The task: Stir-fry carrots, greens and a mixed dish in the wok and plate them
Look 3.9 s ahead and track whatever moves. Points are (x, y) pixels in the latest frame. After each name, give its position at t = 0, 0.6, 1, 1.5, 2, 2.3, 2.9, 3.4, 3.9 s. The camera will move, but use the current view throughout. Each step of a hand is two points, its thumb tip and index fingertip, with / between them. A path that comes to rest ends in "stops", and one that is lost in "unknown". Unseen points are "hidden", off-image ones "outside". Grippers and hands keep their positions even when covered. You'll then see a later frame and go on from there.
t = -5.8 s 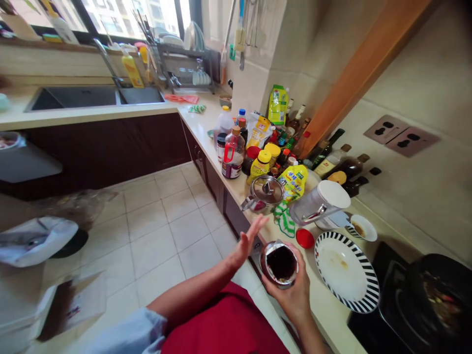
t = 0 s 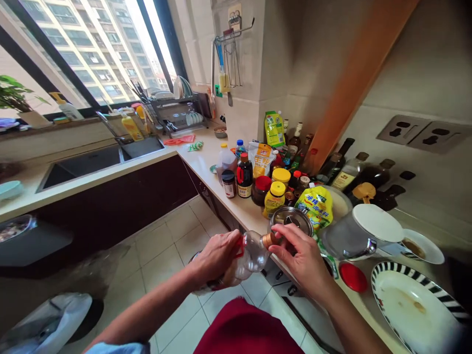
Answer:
clear oil bottle with red handle: (231, 263) (252, 265) (256, 275) (256, 293) (261, 302) (268, 299) (276, 276) (284, 272) (284, 273)
copper-coloured bottle cap: (271, 239) (294, 245) (306, 253) (314, 297) (340, 308) (355, 309) (438, 333) outside outside
left hand: (239, 243)/(234, 250) (264, 241)/(258, 246) (264, 250)/(259, 257) (263, 274)/(258, 279) (270, 277)/(265, 281) (274, 276)/(271, 281) (291, 256)/(286, 260) (300, 255)/(295, 255) (303, 259)/(296, 257)
right hand: (272, 245)/(270, 228) (293, 238)/(291, 240) (308, 242)/(296, 246) (302, 281)/(293, 283) (313, 310)/(306, 279) (322, 299)/(318, 290) (391, 323)/(386, 304) (398, 341)/(388, 322) (401, 338)/(389, 319)

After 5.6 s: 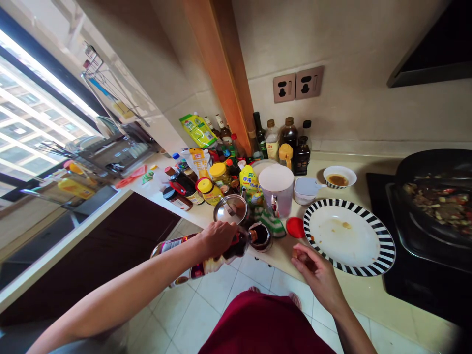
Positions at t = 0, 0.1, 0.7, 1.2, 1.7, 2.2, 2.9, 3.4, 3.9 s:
clear oil bottle with red handle: (204, 257) (204, 257) (205, 257) (221, 266) (209, 287) (200, 289) (184, 287) (187, 275) (177, 212)
copper-coloured bottle cap: (298, 255) (298, 255) (293, 254) (275, 248) (211, 256) (196, 257) (182, 256) (178, 251) (147, 193)
left hand: (228, 238)/(231, 234) (229, 236)/(231, 234) (229, 237)/(230, 234) (226, 242)/(226, 245) (211, 259)/(205, 263) (198, 263)/(195, 266) (179, 263)/(177, 265) (181, 257)/(179, 261) (157, 212)/(159, 212)
right hand: (295, 259)/(294, 248) (295, 260)/(294, 249) (292, 259)/(291, 249) (276, 252)/(277, 241) (230, 255)/(220, 248) (210, 256)/(209, 249) (192, 253)/(199, 249) (186, 247)/(197, 248) (216, 259)/(226, 252)

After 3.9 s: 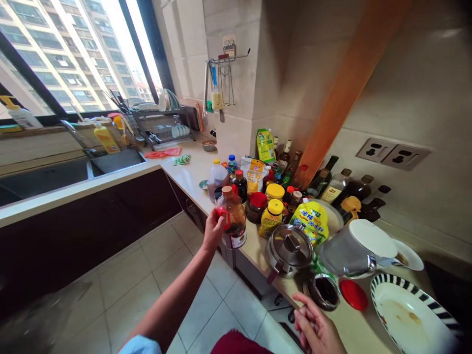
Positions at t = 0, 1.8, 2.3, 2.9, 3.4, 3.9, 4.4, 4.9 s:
copper-coloured bottle cap: (226, 191) (237, 187) stops
large glass jar of chili paste: (256, 208) (256, 208) (256, 208) hidden hidden hidden (260, 173) (257, 215)
red ribbed jar lid: (258, 200) (258, 200) (258, 200) hidden hidden (252, 192) (269, 157) (266, 191)
left hand: (224, 213)/(223, 214) (266, 291)/(259, 276) (257, 231)/(254, 217) (260, 219)/(254, 207) (261, 221)/(255, 209) (240, 231)/(235, 222) (242, 221)/(255, 210) (239, 218)/(253, 208)
right hand: (297, 307)/(291, 296) (341, 306)/(331, 290) (263, 198)/(265, 188) (251, 206)/(255, 198) (255, 210)/(252, 196) (252, 203)/(251, 192) (264, 164)/(268, 158) (258, 198)/(270, 194)

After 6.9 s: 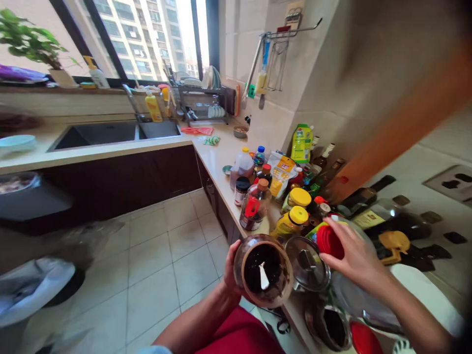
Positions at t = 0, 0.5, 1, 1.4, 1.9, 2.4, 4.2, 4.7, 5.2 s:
large glass jar of chili paste: hidden (256, 274) (258, 270) (260, 270) (264, 270) (266, 277) (274, 283) (275, 273) (276, 261)
red ribbed jar lid: (330, 242) (319, 255) (304, 257) (304, 260) (307, 257) (307, 257) (307, 257) (305, 254) (330, 251)
small white spoon: hidden (257, 283) (258, 278) (262, 278) (274, 279) (285, 283) (334, 335) stops
right hand: (323, 251)/(321, 222) (315, 262)/(312, 241) (305, 268)/(299, 242) (303, 274)/(298, 245) (289, 284)/(280, 276) (298, 285)/(289, 288) outside/(350, 341) (304, 271)/(304, 247) (318, 258)/(318, 229)

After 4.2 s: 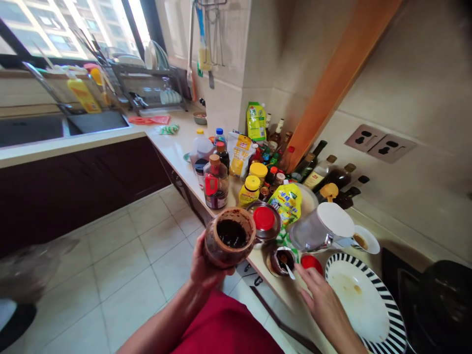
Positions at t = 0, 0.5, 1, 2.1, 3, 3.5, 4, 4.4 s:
large glass jar of chili paste: (229, 238) (227, 228) (225, 218) (217, 207) (226, 225) (227, 191) (238, 153) (236, 168)
red ribbed jar lid: (263, 217) (262, 214) (266, 199) (234, 189) (238, 206) (248, 170) (246, 136) (238, 154)
right hand: (303, 280)/(293, 264) (262, 227)/(261, 209) (258, 207)/(259, 185) (228, 198)/(231, 167) (228, 212)/(232, 185) (237, 176)/(239, 161) (236, 140)/(247, 135) (232, 160)/(241, 153)

